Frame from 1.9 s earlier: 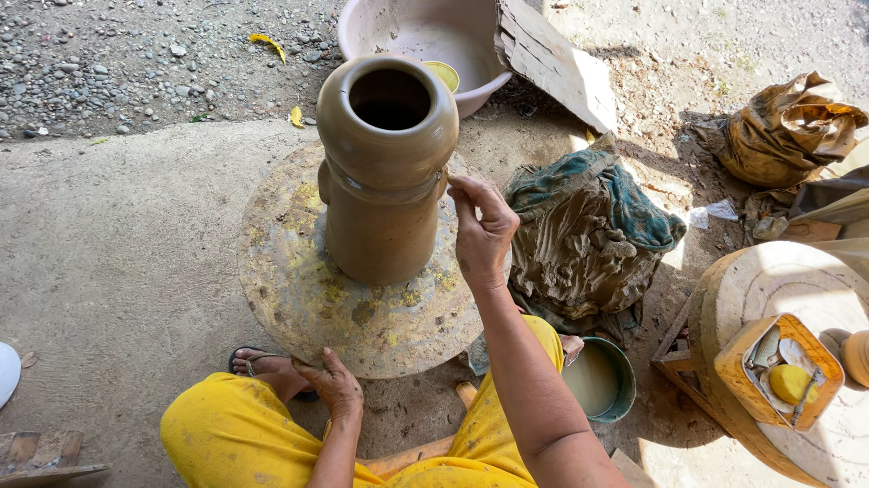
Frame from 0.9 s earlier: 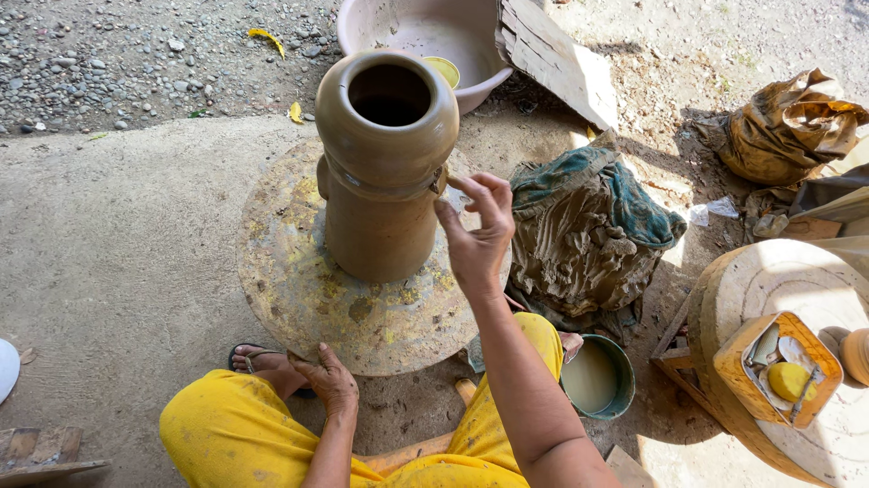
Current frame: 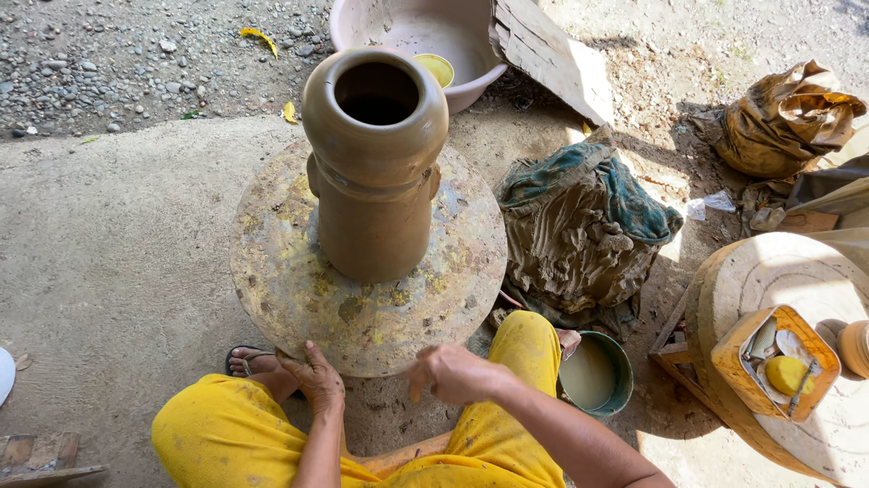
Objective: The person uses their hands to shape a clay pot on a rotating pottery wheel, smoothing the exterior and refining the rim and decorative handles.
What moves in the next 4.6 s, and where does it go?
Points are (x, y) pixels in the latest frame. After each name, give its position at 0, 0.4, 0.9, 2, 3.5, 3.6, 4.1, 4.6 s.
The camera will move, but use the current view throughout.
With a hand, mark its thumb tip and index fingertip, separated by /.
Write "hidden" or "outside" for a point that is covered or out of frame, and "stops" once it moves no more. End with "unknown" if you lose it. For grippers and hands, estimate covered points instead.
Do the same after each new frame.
round pottery wheel: (368, 256) (346, 249) (259, 267) (336, 279) (367, 251) (367, 249) (368, 251) (369, 257)
left hand: (309, 342)/(278, 344) (285, 341)/(248, 358) (269, 391)/(208, 429) (307, 406)/(258, 420) (310, 288)/(266, 283) stops
right hand: (428, 381)/(415, 390) (399, 352)/(393, 346) (493, 245)/(481, 231) (540, 255)/(547, 255) (459, 225)/(465, 231) (516, 213)/(523, 210) (456, 198)/(468, 164) (423, 178)/(439, 143)

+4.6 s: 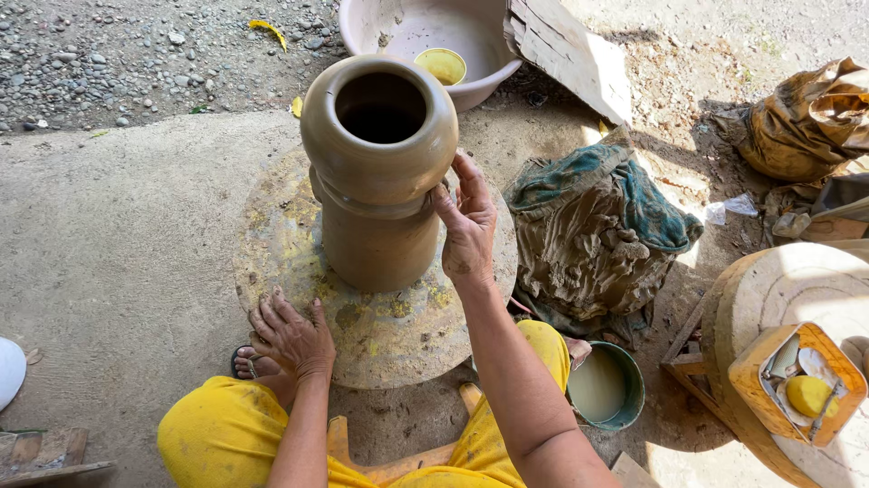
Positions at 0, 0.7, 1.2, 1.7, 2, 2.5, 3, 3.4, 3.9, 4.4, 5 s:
left hand: (317, 299)/(272, 290) (318, 301)/(276, 292) (323, 303)/(279, 295) (333, 308)/(289, 301) (329, 314)/(286, 305) (323, 310)/(285, 300) (336, 316)/(294, 307) (371, 328)/(336, 311) (325, 312)/(291, 301) (273, 316)/(228, 322) (295, 328)/(249, 336)
right hand: (434, 190)/(452, 150) (427, 195)/(457, 154) (446, 180)/(463, 135) (381, 248)/(434, 184) (421, 241)/(433, 242) (409, 253)/(449, 183) (372, 288)/(412, 213) (412, 245)/(454, 169) (538, 219)/(536, 220) (458, 201)/(471, 153) (375, 251)/(424, 179)

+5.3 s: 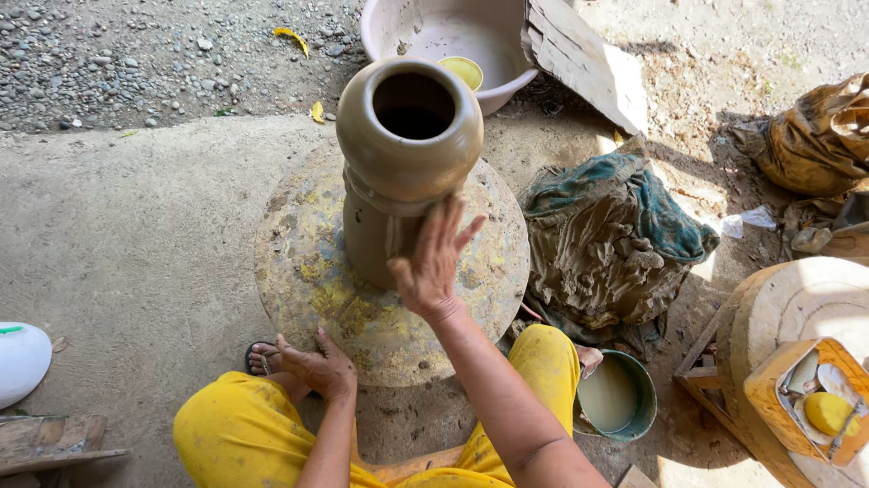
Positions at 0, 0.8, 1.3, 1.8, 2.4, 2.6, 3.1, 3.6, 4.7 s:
left hand: (319, 327)/(274, 334) (345, 343)/(295, 355) (386, 365)/(335, 376) (446, 386)/(391, 383) (489, 430)/(447, 380) (487, 433)/(450, 384) (487, 439)/(459, 390) (485, 445)/(466, 406) (461, 433)/(447, 406)
right hand: (394, 256)/(438, 194) (503, 165)/(470, 133) (436, 244)/(465, 188) (439, 245)/(461, 194) (424, 204)/(477, 156) (395, 220)/(476, 163) (406, 231)/(481, 151) (429, 244)/(500, 153) (407, 254)/(459, 224)

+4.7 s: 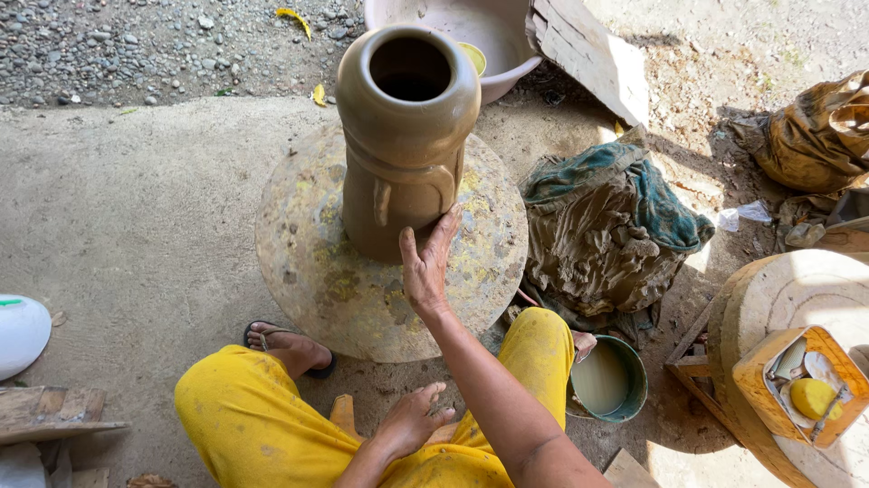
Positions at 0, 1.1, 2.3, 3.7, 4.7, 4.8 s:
left hand: (453, 407)/(440, 383) (330, 314)/(281, 329) (435, 358)/(381, 363) (394, 335)/(342, 352) (477, 401)/(466, 370) (475, 401)/(465, 370)
right hand: (405, 229)/(456, 204) (416, 220)/(458, 156) (413, 228)/(460, 160) (411, 208)/(463, 144) (441, 188)/(476, 131) (431, 193)/(469, 134)

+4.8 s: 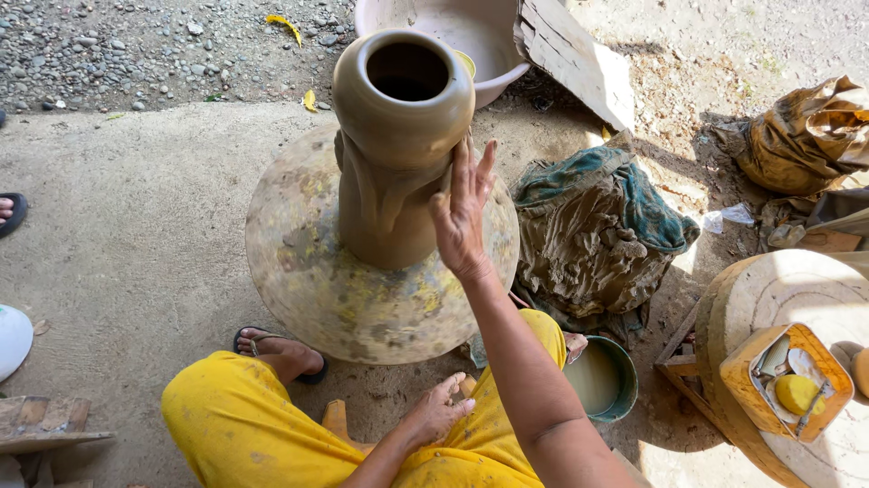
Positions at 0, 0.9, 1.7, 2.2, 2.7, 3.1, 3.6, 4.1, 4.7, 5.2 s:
left hand: (472, 402)/(460, 372) (460, 392)/(448, 362) (312, 306)/(269, 317) (331, 318)/(288, 332) (341, 324)/(295, 340) (366, 329)/(320, 349) (357, 328)/(309, 340) stops
right hand: (428, 193)/(465, 135) (425, 212)/(462, 186) (434, 206)/(470, 170) (434, 200)/(461, 175) (452, 199)/(468, 170) (442, 183)/(457, 158) (455, 177)/(461, 155) (460, 168)/(463, 160) (460, 149)/(464, 137) (455, 198)/(462, 175)

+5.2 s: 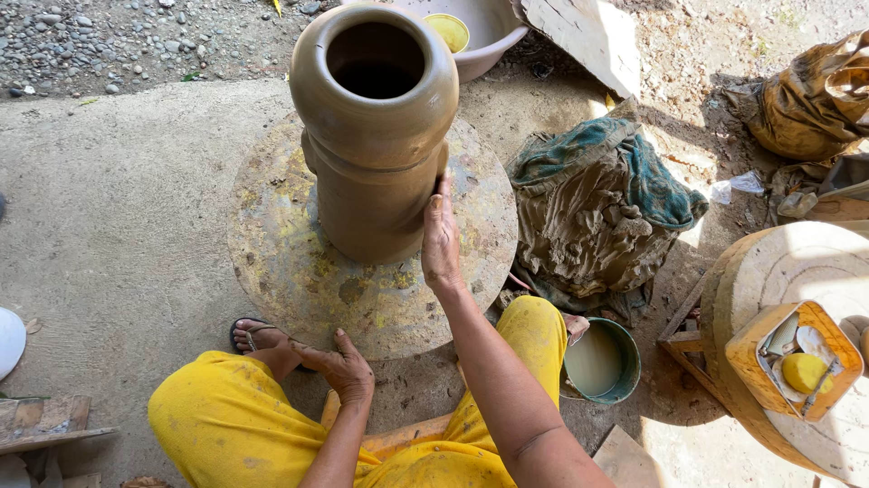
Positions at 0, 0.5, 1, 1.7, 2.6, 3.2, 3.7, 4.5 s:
tall clay pot: (375, 134) (375, 136) (378, 135) (398, 114) (372, 140) (366, 138) (368, 130) (363, 131)
left hand: (339, 329)/(289, 345) (346, 330)/(295, 347) (396, 339)/(336, 356) (361, 326)/(316, 295) (431, 394)/(389, 335) (401, 365)/(373, 335) (354, 301)/(312, 279) (374, 306)/(333, 285)
right hand: (438, 197)/(448, 168) (470, 169)/(444, 142) (459, 192)/(447, 174) (381, 183)/(485, 117) (382, 204)/(413, 187) (417, 179)/(432, 166) (439, 177)/(448, 134) (464, 169)/(460, 122)

